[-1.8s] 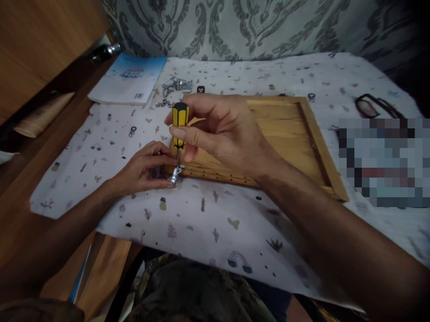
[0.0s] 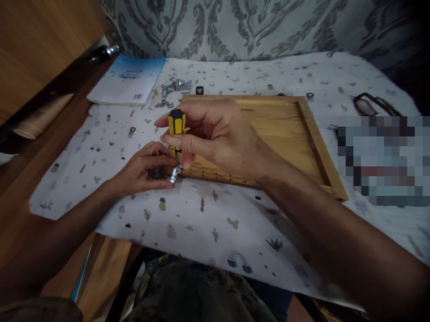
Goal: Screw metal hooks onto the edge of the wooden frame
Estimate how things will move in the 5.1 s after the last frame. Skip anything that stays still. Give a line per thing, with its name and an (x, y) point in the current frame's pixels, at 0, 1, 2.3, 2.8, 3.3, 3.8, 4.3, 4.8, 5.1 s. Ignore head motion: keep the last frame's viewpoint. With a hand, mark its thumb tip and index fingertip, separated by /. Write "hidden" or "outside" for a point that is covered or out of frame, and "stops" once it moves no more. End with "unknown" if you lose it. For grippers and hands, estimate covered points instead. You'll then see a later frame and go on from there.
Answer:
right hand: (161, 143)/(176, 142) (160, 139)/(168, 138) (152, 139)/(181, 142) (155, 139)/(173, 143) (154, 132)/(176, 137) (155, 126)/(174, 131) (154, 131)/(172, 134) (165, 123)/(173, 131) (164, 127)/(173, 137)

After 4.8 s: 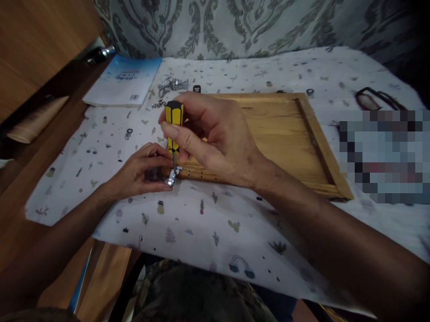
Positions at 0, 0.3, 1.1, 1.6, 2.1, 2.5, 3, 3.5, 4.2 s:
yellow and black screwdriver: (173, 134) (172, 137) (167, 142) (171, 140) (173, 139) (171, 142) (170, 140) (165, 141) (161, 143)
right hand: (157, 123)/(167, 133) (157, 128)/(167, 138) (149, 135)/(162, 137) (153, 130)/(159, 131) (157, 129)/(154, 130) (145, 130)/(162, 138) (150, 130)/(170, 136) (151, 131)/(163, 136) (142, 140)/(159, 141)

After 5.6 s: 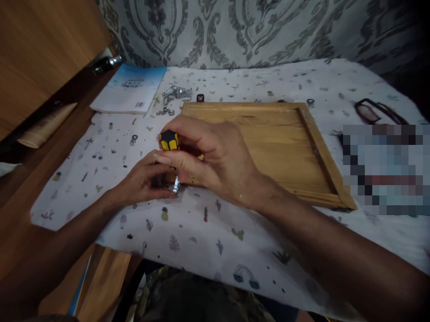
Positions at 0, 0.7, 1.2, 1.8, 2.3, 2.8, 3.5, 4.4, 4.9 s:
yellow and black screwdriver: (171, 150) (174, 152) (163, 155) (170, 153) (193, 143) (188, 147) hidden (187, 149) (165, 158)
left hand: (176, 197)/(180, 176) (176, 197)/(182, 172) (177, 197)/(183, 174) (176, 197)/(180, 177) (176, 196)/(183, 174) (176, 196)/(182, 174) (176, 197)/(181, 176) (176, 197)/(181, 173) (160, 180)/(166, 148)
right hand: (156, 148)/(166, 157) (146, 150)/(164, 165) (98, 114)/(144, 171) (153, 51)/(151, 146) (180, 29)/(177, 123) (186, 37)/(172, 131) (175, 47)/(160, 138) (200, 28)/(173, 129) unknown

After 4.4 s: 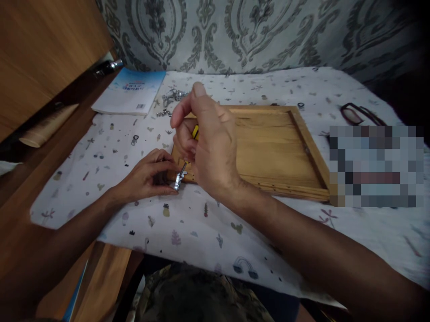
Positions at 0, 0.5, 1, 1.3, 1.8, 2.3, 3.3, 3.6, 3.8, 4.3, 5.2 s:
yellow and black screwdriver: (192, 143) (174, 150) (175, 150) (178, 152) (183, 159) (188, 159) (186, 160) (183, 148) (183, 159) (191, 163) (192, 162)
left hand: (177, 193)/(182, 171) (165, 174)/(170, 145) (185, 128)/(203, 130) (189, 126)/(208, 118) (201, 96)/(203, 121) (214, 96)/(213, 115) (212, 105)/(209, 120) (209, 82)/(209, 109) (194, 69)/(199, 114) (232, 101)/(210, 131) (219, 105)/(210, 134)
right hand: (207, 40)/(179, 125) (169, 45)/(145, 125) (216, 110)/(199, 122) (182, 196)/(184, 187) (172, 208)/(171, 190) (178, 204)/(173, 192) (179, 207)/(173, 193) stops

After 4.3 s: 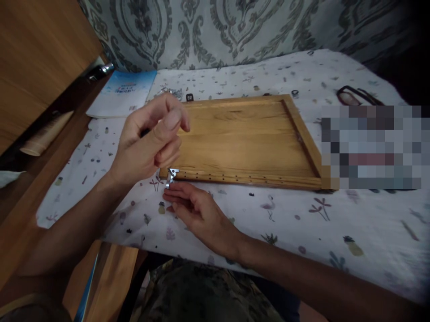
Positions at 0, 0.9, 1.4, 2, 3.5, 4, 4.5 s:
yellow and black screwdriver: (164, 161) (163, 161) (161, 158) (160, 150) (166, 152) (157, 152) (166, 153)
left hand: (192, 100)/(181, 130) (178, 105)/(179, 133) (164, 88)/(165, 127) (170, 99)/(171, 132) (178, 90)/(167, 121) (168, 78)/(164, 115) (184, 88)/(166, 124)

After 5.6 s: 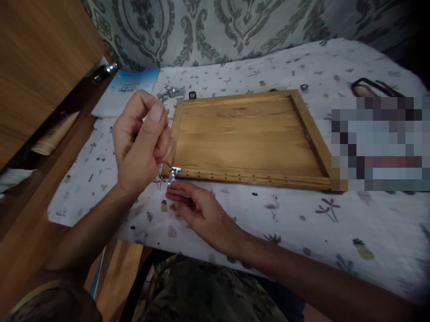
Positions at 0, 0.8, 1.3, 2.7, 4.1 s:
yellow and black screwdriver: (163, 157) (166, 159) (168, 154) (158, 159) (137, 141)
left hand: (165, 96)/(161, 128) (180, 110)/(174, 133) (181, 92)/(177, 115) (178, 116)/(173, 126) (147, 80)/(144, 116)

